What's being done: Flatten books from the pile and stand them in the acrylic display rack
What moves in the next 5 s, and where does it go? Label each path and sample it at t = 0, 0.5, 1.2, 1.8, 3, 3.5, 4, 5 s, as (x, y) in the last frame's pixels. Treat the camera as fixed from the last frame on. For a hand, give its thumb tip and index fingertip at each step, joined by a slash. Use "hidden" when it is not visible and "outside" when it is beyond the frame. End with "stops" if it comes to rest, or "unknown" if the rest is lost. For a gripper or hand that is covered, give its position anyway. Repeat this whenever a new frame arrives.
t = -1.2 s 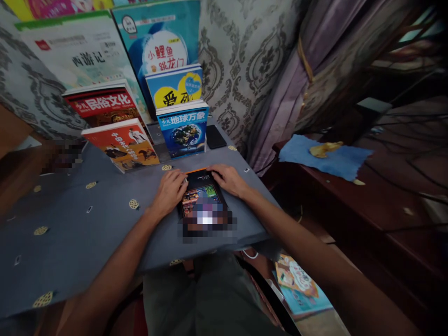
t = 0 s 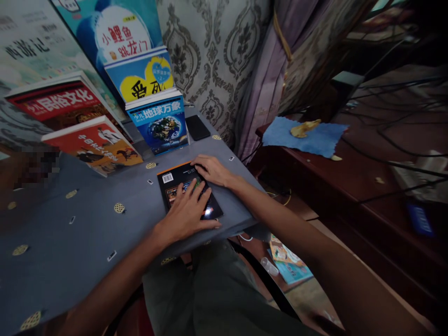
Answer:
left hand: (220, 222)/(212, 190) (211, 203)/(210, 186) (211, 222)/(222, 213) (211, 226)/(222, 215) (187, 207)/(183, 186) (162, 189)/(167, 178) (155, 189)/(162, 173) (157, 190)/(163, 176)
right hand: (196, 166)/(189, 167) (198, 162)/(189, 162) (197, 162)/(190, 162) (197, 163)/(190, 163) (197, 164)/(190, 164) (191, 171)/(187, 170) (166, 202)/(159, 190) (192, 241)/(176, 220)

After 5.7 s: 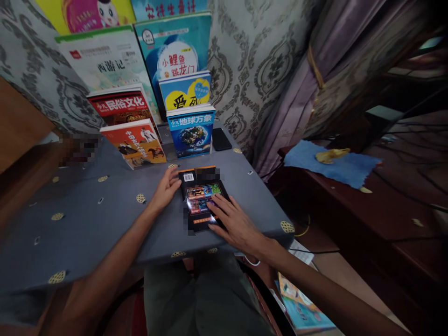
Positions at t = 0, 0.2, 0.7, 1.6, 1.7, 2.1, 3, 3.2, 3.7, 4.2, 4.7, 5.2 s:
orange and black animal book with lion cover: (204, 198) (204, 198) (192, 164) (197, 200) (195, 200) (193, 199) (194, 201) (194, 201) (193, 203) (187, 200) stops
left hand: (181, 180)/(179, 168) (186, 181)/(185, 174) (177, 170)/(179, 155) (176, 211)/(182, 205) (175, 210)/(181, 205) (165, 211)/(180, 203) (180, 187)/(185, 183) (182, 185)/(187, 180) (211, 181)/(196, 174) (206, 182)/(201, 180) (203, 176)/(198, 181) (205, 179)/(199, 183)
right hand: (210, 224)/(203, 203) (210, 225)/(204, 204) (209, 167)/(215, 157) (205, 182)/(208, 179) (205, 183)/(208, 179) (204, 183)/(204, 180) (201, 180)/(196, 177) (205, 174)/(198, 172) (212, 173)/(201, 167) (213, 171)/(203, 167) (214, 169)/(204, 163) (214, 171)/(202, 163)

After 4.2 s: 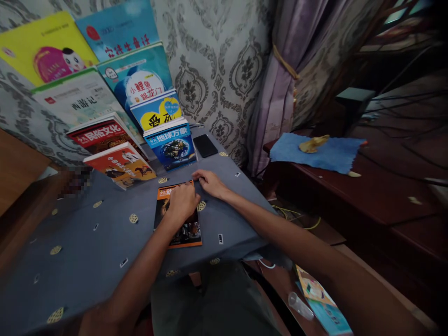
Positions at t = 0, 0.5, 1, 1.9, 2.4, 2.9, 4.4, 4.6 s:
left hand: (193, 192)/(190, 191) (188, 187)/(186, 192) (191, 189)/(188, 195) (193, 237)/(196, 227) (191, 235)/(197, 226) (191, 251)/(200, 235) (180, 194)/(185, 187) (186, 194)/(192, 187)
right hand: (201, 180)/(189, 177) (201, 178)/(191, 174) (200, 180)/(188, 174) (191, 187)/(186, 182) (190, 192)/(184, 188) (203, 232)/(190, 230) (192, 190)/(182, 181) (196, 185)/(186, 174)

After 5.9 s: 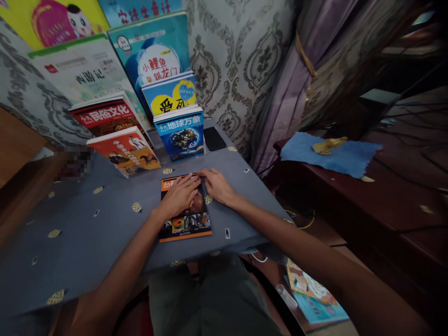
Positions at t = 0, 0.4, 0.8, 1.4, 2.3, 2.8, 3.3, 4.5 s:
orange and black animal book with lion cover: (184, 206) (183, 205) (183, 204) (183, 205) (180, 207) (184, 207) (186, 210) (133, 187)
left hand: (196, 191)/(201, 182) (198, 208)/(204, 197) (200, 234)/(208, 219) (200, 250)/(210, 235) (205, 251)/(208, 234) (178, 214)/(175, 200) unknown
right hand: (207, 180)/(195, 175) (209, 187)/(193, 181) (221, 223)/(201, 214) (223, 245)/(203, 236) (225, 245)/(203, 238) (199, 212)/(190, 202) (193, 203)/(188, 190) (155, 187)/(153, 182)

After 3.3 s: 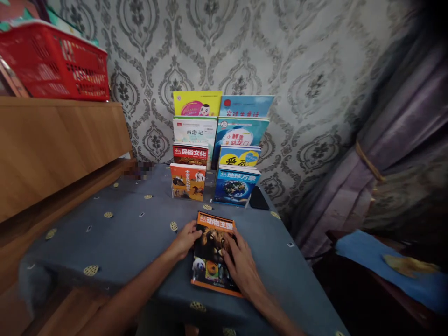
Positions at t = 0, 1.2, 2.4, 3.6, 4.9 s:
orange and black animal book with lion cover: (216, 252) (185, 207) (187, 186) (192, 166) (188, 175)
right hand: (225, 249)/(223, 233) (202, 215)/(199, 210) (200, 190)/(199, 185) (205, 174)/(202, 172) (203, 181)/(202, 178)

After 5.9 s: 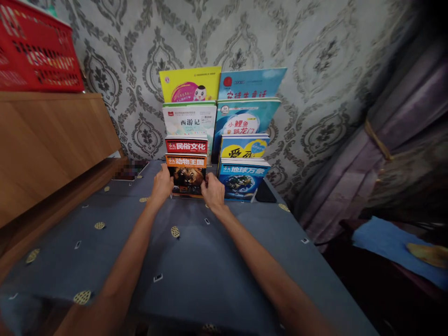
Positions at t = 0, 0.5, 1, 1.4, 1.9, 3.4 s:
left hand: (170, 177)/(170, 169) (170, 180)/(171, 173) (170, 180)/(171, 174) (169, 181)/(171, 175) (169, 182)/(170, 176) (157, 187)/(154, 183)
right hand: (205, 181)/(204, 179) (206, 185)/(204, 183) (206, 185)/(204, 183) (205, 185)/(204, 183) (206, 185)/(204, 183) (176, 210)/(167, 200)

